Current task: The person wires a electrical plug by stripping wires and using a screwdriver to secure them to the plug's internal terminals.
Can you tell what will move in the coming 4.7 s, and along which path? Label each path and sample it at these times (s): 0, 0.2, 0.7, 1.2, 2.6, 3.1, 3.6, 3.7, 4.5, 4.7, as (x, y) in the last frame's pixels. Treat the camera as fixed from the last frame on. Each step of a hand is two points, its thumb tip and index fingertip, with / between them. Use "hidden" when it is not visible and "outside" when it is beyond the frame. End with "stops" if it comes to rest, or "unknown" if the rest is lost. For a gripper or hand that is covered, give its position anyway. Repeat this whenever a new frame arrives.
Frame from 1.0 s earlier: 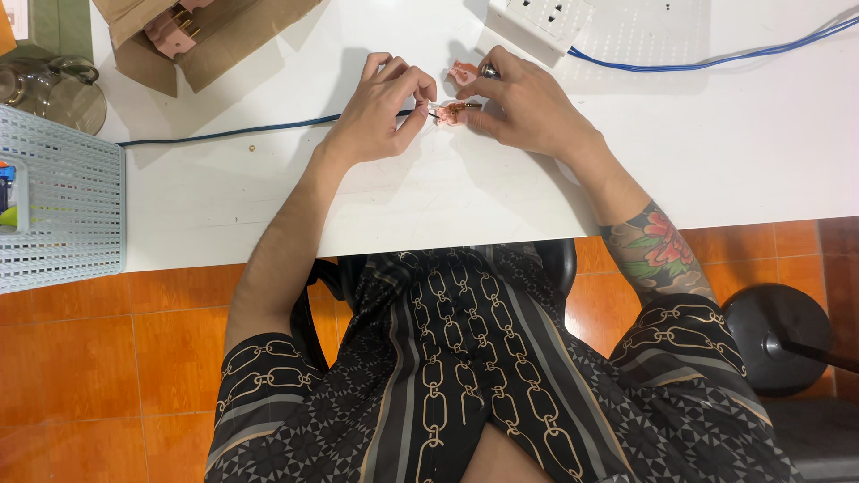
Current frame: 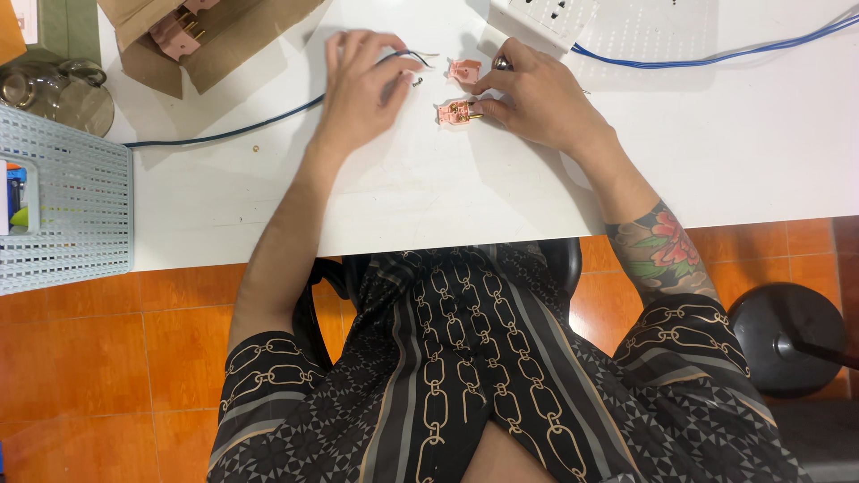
left hand: (410, 77)/(419, 71) (449, 100)/(445, 98) (456, 106)/(451, 107) (454, 113)/(444, 113) (447, 95)/(445, 104) (450, 103)/(450, 108) (456, 110)/(446, 109) (457, 110)/(446, 108) (449, 130)/(448, 99) (428, 112)/(423, 96)
right hand: (478, 108)/(475, 91) (478, 104)/(475, 97) (473, 103)/(471, 97) (471, 107)/(469, 101) (463, 108)/(462, 103) (467, 105)/(466, 98) (462, 97)/(469, 99) (460, 96)/(468, 100) (457, 98)/(467, 99) (465, 90)/(457, 81)

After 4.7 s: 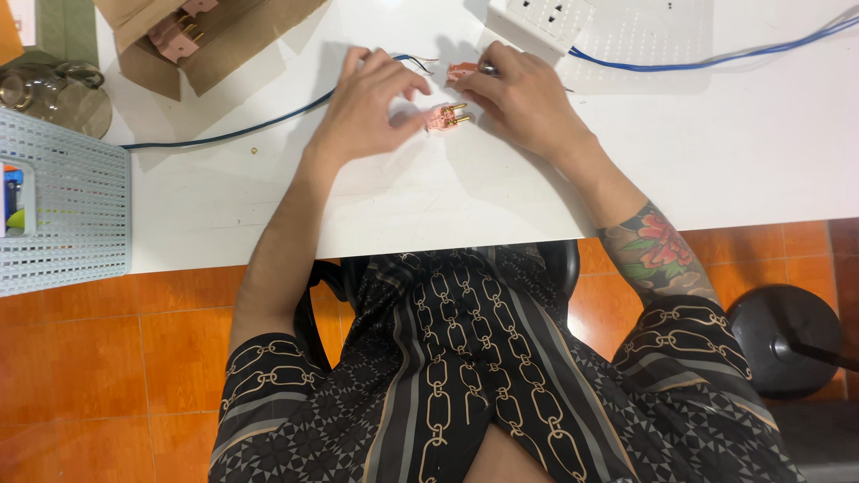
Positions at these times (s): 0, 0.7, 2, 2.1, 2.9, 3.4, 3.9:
small clear-handled screwdriver: (489, 68) (489, 68) (529, 54) (522, 59) (471, 88) (459, 89) (453, 88)
small pink cord clamp: (425, 96) (402, 73) hidden hidden hidden hidden hidden
left hand: (429, 114)/(424, 98) (394, 81)/(405, 67) (455, 119)/(441, 113) (456, 122)/(444, 114) (455, 127)/(444, 117) (453, 127)/(447, 115) (453, 125)/(439, 118)
right hand: (467, 92)/(459, 83) (489, 74)/(462, 71) (504, 53)/(508, 44) (495, 65)/(502, 52) (468, 88)/(469, 76) (468, 80)/(449, 61) (447, 86)/(440, 70)

